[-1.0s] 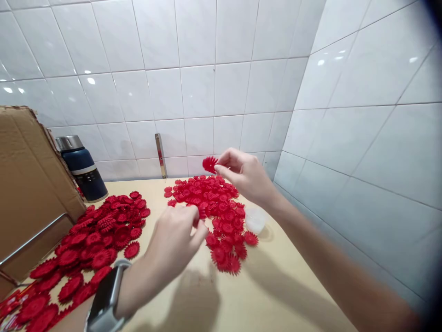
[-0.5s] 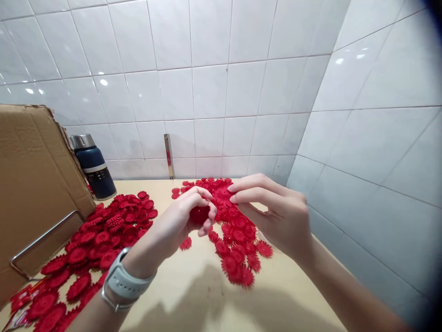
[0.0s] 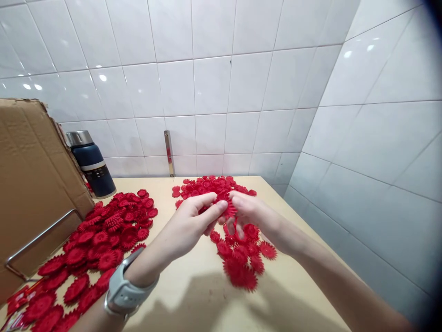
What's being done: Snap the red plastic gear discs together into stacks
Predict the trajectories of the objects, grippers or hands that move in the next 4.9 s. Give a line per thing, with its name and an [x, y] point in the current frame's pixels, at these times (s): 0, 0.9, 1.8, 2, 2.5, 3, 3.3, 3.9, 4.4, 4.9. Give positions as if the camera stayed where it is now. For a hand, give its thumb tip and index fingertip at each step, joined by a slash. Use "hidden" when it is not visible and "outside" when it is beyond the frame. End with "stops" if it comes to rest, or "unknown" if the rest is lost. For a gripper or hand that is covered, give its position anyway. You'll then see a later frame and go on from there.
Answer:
red plastic gear disc: [229, 207] [221, 209] [221, 212] [222, 214] [221, 212] [220, 210] [221, 209] [224, 206] [226, 196] [227, 199]
red plastic gear disc: [204, 210] [210, 201] [205, 210] [203, 205] [201, 206] [207, 209] [206, 208] hidden hidden hidden
left hand: [230, 203]/[220, 224] [218, 204]/[217, 207] [218, 211]/[220, 219] [204, 204]/[206, 213] [206, 206]/[206, 213] [220, 210]/[216, 217] [210, 214]/[216, 205] [227, 211]/[228, 205] [230, 203]/[219, 199] [233, 206]/[225, 204]
right hand: [230, 198]/[225, 216] [223, 205]/[240, 223] [221, 219]/[238, 234] [227, 215]/[248, 221] [232, 203]/[245, 212] [225, 207]/[229, 220] [228, 196]/[236, 210] [229, 204]/[232, 212] [231, 196]/[232, 208] [231, 200]/[231, 206]

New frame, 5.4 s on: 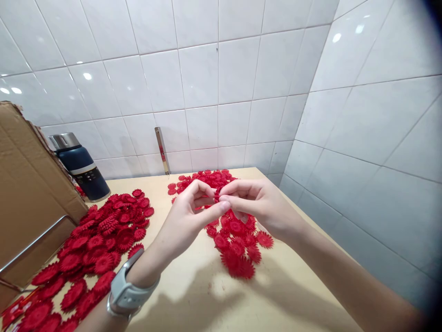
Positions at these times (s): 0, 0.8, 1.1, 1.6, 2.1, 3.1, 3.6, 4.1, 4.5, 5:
red plastic gear disc: [218, 196] hidden hidden hidden hidden hidden hidden [201, 253] [203, 229] [205, 198]
left hand: [227, 202]/[216, 201] [207, 201]/[210, 212] [206, 204]/[207, 214] [194, 207]/[198, 215] [191, 206]/[197, 215] [198, 205]/[202, 218] [196, 204]/[201, 215] [183, 190]/[182, 198] [193, 191]/[192, 199] [201, 193]/[203, 196]
right hand: [220, 198]/[221, 205] [220, 208]/[222, 215] [218, 208]/[220, 213] [213, 217]/[215, 222] [214, 226]/[216, 231] [223, 240]/[226, 251] [221, 238]/[225, 249] [216, 254]/[220, 263] [226, 205]/[229, 212] [218, 209]/[211, 218]

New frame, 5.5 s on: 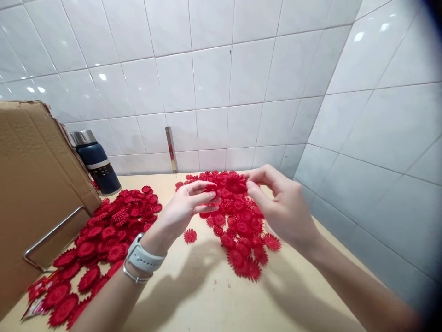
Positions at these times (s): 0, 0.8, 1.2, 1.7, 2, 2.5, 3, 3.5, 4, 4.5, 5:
red plastic gear disc: [236, 185] [228, 192] [227, 195] [229, 191] [233, 191] [230, 192] [227, 201] [230, 190] [230, 192] [228, 192] [221, 200]
left hand: [219, 194]/[220, 188] [229, 198]/[234, 207] [229, 200]/[232, 201] [225, 193]/[226, 201] [221, 185]/[230, 200] [229, 197]/[232, 202] [226, 195]/[231, 203] [227, 195]/[230, 201] [221, 188]/[225, 192] [230, 202]/[232, 203] [215, 200]/[220, 206]
right hand: [249, 184]/[246, 189] [235, 187]/[237, 195] [233, 197]/[235, 203] [236, 187]/[237, 190] [243, 189]/[238, 187] [235, 196]/[241, 190] [242, 199]/[235, 216] [228, 197]/[235, 208] [229, 192]/[241, 218] [228, 195]/[243, 220] [222, 212]/[228, 221]

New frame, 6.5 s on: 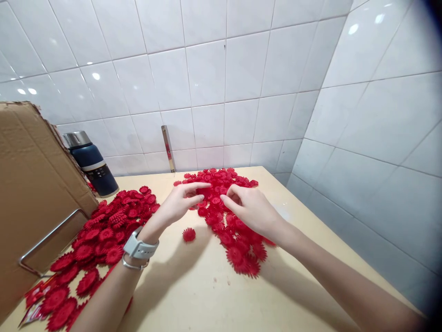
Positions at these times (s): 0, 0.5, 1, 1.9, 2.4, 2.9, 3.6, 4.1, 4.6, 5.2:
red plastic gear disc: [222, 193] [224, 191] [225, 187] [232, 190] [232, 192] [232, 190] [234, 189] [233, 192] [231, 188] [230, 187]
left hand: [206, 196]/[212, 184] [212, 181]/[224, 203] [228, 192]/[226, 198] [230, 197]/[239, 195] [229, 195]/[240, 195] [224, 193]/[237, 189] [225, 189]/[238, 189] [229, 192]/[237, 190] [227, 193]/[231, 183] [224, 191]/[232, 183]
right hand: [224, 197]/[232, 208] [229, 193]/[222, 193] [233, 193]/[226, 196] [233, 184]/[237, 193] [234, 188]/[239, 192] [237, 184]/[237, 189] [241, 182]/[240, 183] [242, 187]/[241, 188] [232, 193]/[230, 185] [237, 188]/[231, 185]

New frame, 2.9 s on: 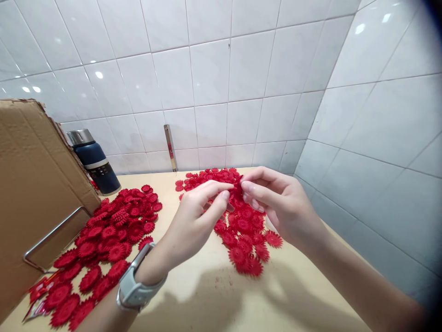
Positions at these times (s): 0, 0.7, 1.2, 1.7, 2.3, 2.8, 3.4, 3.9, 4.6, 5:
red plastic gear disc: [237, 190] [239, 189] [238, 192] [236, 187] [235, 187] [233, 190] [233, 198] [230, 193] [262, 167] [244, 178]
left hand: [229, 193]/[242, 189] [230, 189]/[243, 189] [234, 191]/[241, 190] [232, 192]/[236, 183] [229, 191]/[237, 183] [229, 190]/[238, 183] [237, 194]/[242, 195] [222, 195]/[227, 203] [219, 209]/[219, 221] [224, 188]/[230, 191]
right hand: [242, 184]/[242, 189] [246, 182]/[245, 183] [247, 187]/[246, 188] [238, 193]/[235, 185] [242, 188]/[237, 185] [239, 192]/[237, 188] [247, 196]/[238, 203] [236, 188]/[235, 189] [267, 166]/[269, 170] [250, 178]/[248, 179]

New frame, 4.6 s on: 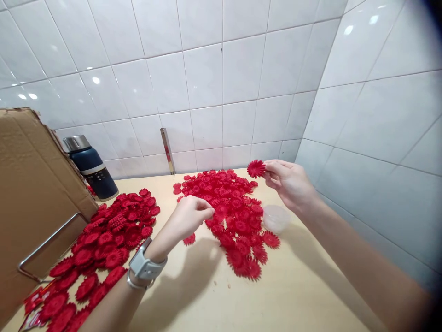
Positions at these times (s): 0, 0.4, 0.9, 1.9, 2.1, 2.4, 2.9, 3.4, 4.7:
red plastic gear disc: [256, 169] [238, 181] [229, 195] stops
left hand: [215, 212]/[215, 224] [218, 191]/[225, 194] [227, 194]/[234, 199] [234, 205]/[231, 204] [226, 203]/[230, 206] [219, 204]/[224, 214] [222, 197]/[225, 205] [228, 201]/[231, 205] [227, 198]/[234, 203]
right hand: [261, 167]/[263, 172] [243, 180]/[242, 181] [241, 195]/[235, 205] [232, 199]/[235, 202] [232, 198]/[235, 202] [230, 197]/[233, 201] [230, 199]/[228, 198] [232, 194]/[233, 199] [230, 203]/[235, 203]

